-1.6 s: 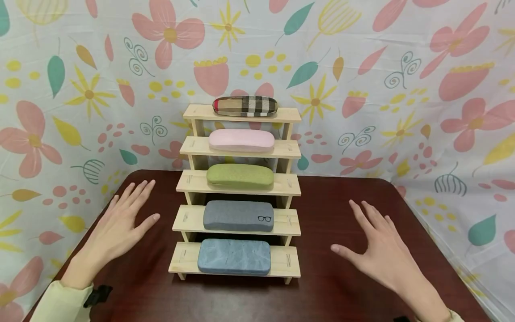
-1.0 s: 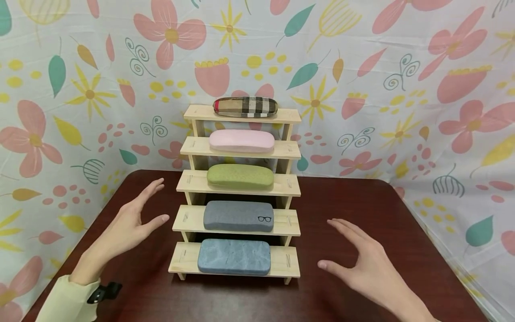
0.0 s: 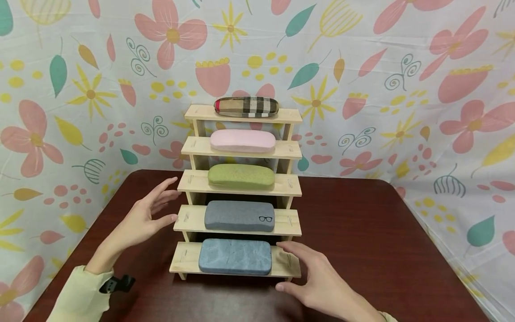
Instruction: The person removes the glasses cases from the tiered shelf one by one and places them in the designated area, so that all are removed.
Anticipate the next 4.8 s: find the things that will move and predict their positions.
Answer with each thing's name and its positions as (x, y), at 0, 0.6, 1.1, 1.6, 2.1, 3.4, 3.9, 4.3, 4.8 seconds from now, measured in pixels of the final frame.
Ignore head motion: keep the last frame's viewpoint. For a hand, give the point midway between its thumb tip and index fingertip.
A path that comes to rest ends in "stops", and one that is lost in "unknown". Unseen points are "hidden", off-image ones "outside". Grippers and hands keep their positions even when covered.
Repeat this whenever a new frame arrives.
light blue denim-textured glasses case: (235, 257) (235, 257) (235, 257) (235, 256) (235, 257) (242, 259) (243, 259) (248, 261) (266, 263)
right hand: (285, 264) (279, 261) (274, 259) (270, 256) (268, 256) (269, 259) (269, 260) (274, 260) (292, 261)

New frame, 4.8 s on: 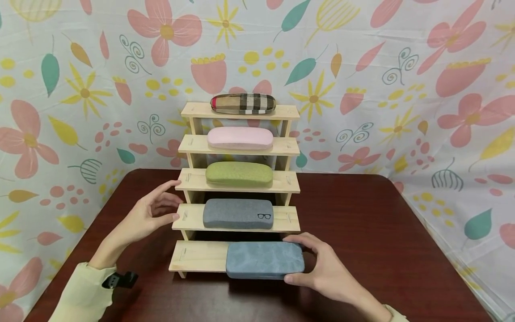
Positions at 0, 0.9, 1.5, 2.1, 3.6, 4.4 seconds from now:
light blue denim-textured glasses case: (265, 260) (327, 230) (345, 209) (331, 202) (315, 194) (314, 193)
right hand: (291, 258) (357, 232) (373, 210) (355, 201) (335, 191) (334, 191)

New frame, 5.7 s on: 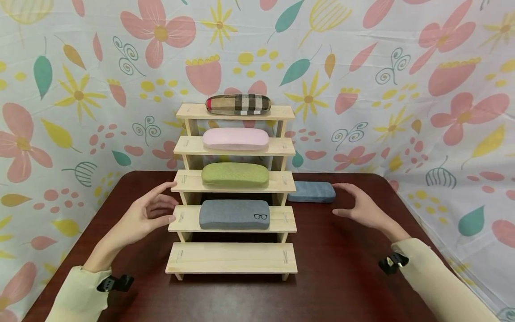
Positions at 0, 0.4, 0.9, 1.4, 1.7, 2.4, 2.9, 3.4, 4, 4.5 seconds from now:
gray glasses case with glasses logo: (234, 214) (234, 214) (234, 214) (234, 214) (234, 214) (234, 214) (237, 215) (239, 216) (240, 216) (245, 219)
right hand: (341, 198) (340, 211) (319, 219) (282, 219) (272, 214) (266, 213) (268, 214) (267, 215) (265, 215) (270, 217)

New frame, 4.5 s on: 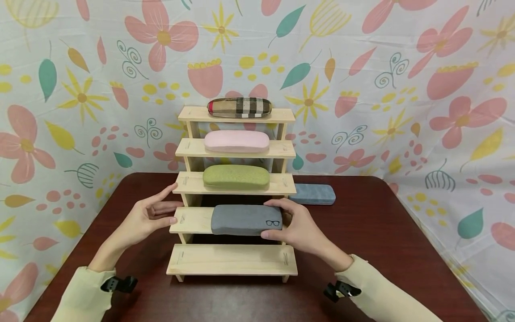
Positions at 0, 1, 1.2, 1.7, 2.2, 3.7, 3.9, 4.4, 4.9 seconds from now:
gray glasses case with glasses logo: (246, 220) (283, 223) (292, 223) (320, 220) (340, 215) (319, 216) (318, 215) stops
right hand: (271, 218) (307, 221) (316, 220) (345, 219) (366, 215) (341, 213) stops

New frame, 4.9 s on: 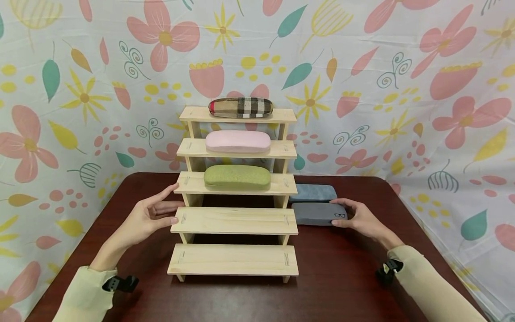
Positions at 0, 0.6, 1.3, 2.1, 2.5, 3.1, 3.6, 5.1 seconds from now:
right hand: (339, 212) (339, 212) (338, 211) (340, 211) (341, 211) (346, 210) (350, 212) (292, 192)

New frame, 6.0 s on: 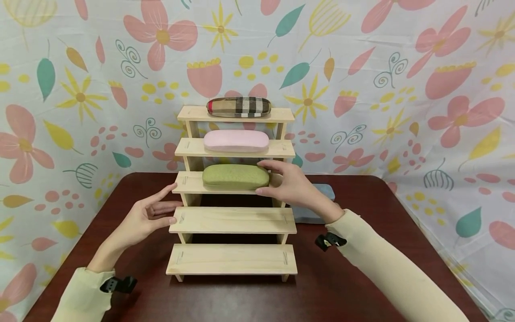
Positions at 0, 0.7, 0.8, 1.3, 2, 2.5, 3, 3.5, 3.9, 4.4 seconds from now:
olive green glasses case: (236, 177) (237, 177) (239, 178) (240, 178) (242, 178) (244, 179) (249, 181) (260, 183) (270, 187) (288, 191)
right hand: (265, 178) (265, 178) (266, 179) (263, 177) (264, 178) (265, 179) (271, 181) (281, 183) (292, 186) (312, 192)

